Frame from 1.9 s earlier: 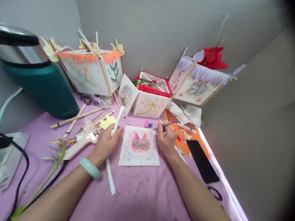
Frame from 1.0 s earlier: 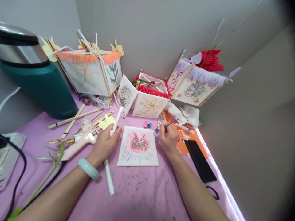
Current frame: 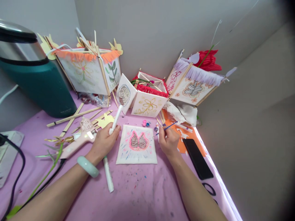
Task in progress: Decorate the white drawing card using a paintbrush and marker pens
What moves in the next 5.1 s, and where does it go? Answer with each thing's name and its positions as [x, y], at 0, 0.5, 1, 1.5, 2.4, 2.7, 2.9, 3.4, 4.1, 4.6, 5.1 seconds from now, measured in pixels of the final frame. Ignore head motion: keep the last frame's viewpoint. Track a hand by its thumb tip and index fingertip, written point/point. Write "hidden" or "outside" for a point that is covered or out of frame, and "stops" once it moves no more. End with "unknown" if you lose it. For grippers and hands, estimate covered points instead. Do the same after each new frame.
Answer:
thin blue paintbrush: [166, 128] [163, 123] [162, 122] [171, 140] [164, 141] [165, 142] [165, 141] [164, 143] [163, 143] stops
right hand: [161, 128]/[160, 135] [158, 122]/[156, 123] [157, 121]/[156, 122] [166, 139]/[162, 143] [159, 141]/[157, 146] [160, 141]/[157, 146] [159, 141]/[157, 146] [157, 143]/[155, 148] [157, 142]/[155, 148] [155, 143]/[153, 149] [154, 144]/[152, 151]

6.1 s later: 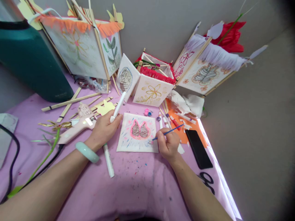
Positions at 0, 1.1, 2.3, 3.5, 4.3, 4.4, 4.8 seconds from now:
thin blue paintbrush: [167, 133] [162, 134] [157, 130] [156, 129] [154, 131] [156, 131] [150, 132]
right hand: [160, 133]/[157, 138] [154, 134]/[152, 139] [149, 131]/[147, 136] [148, 131]/[148, 136] [146, 131]/[146, 137] [147, 131]/[147, 136] [142, 132]/[142, 137]

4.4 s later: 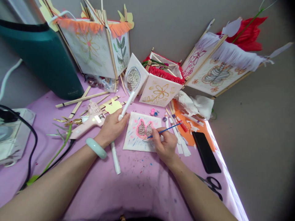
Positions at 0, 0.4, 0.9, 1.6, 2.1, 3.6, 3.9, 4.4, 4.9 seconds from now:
thin blue paintbrush: [164, 131] [157, 132] [157, 132] [154, 133] [158, 132] [162, 133] [159, 135] stops
white marker pen with blue band: [127, 106] [127, 106] [127, 106] [127, 106] [127, 106] [119, 105] stops
left hand: [130, 115]/[125, 120] [129, 114]/[125, 120] [130, 115]/[125, 121] [129, 114]/[126, 120] [129, 114]/[125, 121] [124, 107]/[129, 114] [127, 108]/[127, 116] stops
right hand: [154, 131]/[153, 136] [149, 132]/[149, 137] [148, 132]/[148, 136] [145, 133]/[144, 138] [149, 132]/[147, 136] [152, 132]/[148, 133] [149, 135]/[146, 134] [148, 134]/[144, 135] [150, 135]/[146, 136]

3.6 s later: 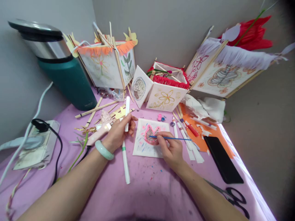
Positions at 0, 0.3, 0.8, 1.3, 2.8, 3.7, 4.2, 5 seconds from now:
thin blue paintbrush: [169, 138] [166, 140] [166, 141] [167, 141] [169, 135] [163, 124] [171, 121] [184, 136]
right hand: [159, 138]/[155, 139] [157, 140]/[153, 140] [156, 140]/[152, 141] [158, 141]/[154, 141] [159, 134]/[156, 137] [155, 125]/[153, 130] [162, 121]/[159, 125] [179, 135]/[179, 143]

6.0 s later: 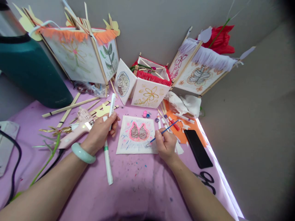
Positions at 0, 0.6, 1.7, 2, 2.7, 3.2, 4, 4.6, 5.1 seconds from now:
thin blue paintbrush: [163, 133] [158, 133] [159, 133] [157, 134] [156, 134] [158, 135] [149, 137] [152, 138] [153, 139]
right hand: [158, 131]/[157, 140] [152, 133]/[154, 142] [154, 133]/[151, 139] [153, 134]/[150, 141] [150, 135]/[148, 143] [152, 135]/[150, 145] [144, 138]/[142, 145] [146, 139]/[143, 147] [147, 140]/[141, 146]

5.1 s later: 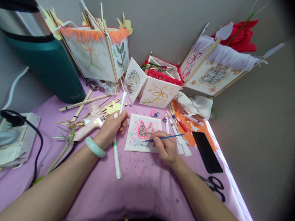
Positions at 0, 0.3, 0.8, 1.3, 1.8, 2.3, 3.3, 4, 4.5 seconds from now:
thin blue paintbrush: [162, 138] [159, 139] [164, 136] [174, 133] [217, 141] [194, 150] [172, 150] [121, 158] [139, 160]
white marker pen with blue band: [122, 107] [122, 107] [122, 108] [122, 107] [122, 108] [124, 108] [133, 119] [143, 122] [161, 134]
left hand: [129, 111]/[129, 119] [129, 111]/[129, 118] [129, 111]/[129, 119] [128, 111]/[129, 118] [129, 112]/[129, 119] [130, 114]/[129, 120] [138, 122]/[144, 131] [146, 129]/[139, 139] [150, 139]/[152, 139]
right hand: [156, 139]/[150, 144] [153, 139]/[148, 144] [157, 136]/[154, 144] [166, 133]/[161, 139] [204, 137]/[195, 138] [183, 146]/[175, 152] [165, 138]/[160, 134] [159, 142]/[159, 133] [175, 130]/[167, 132]

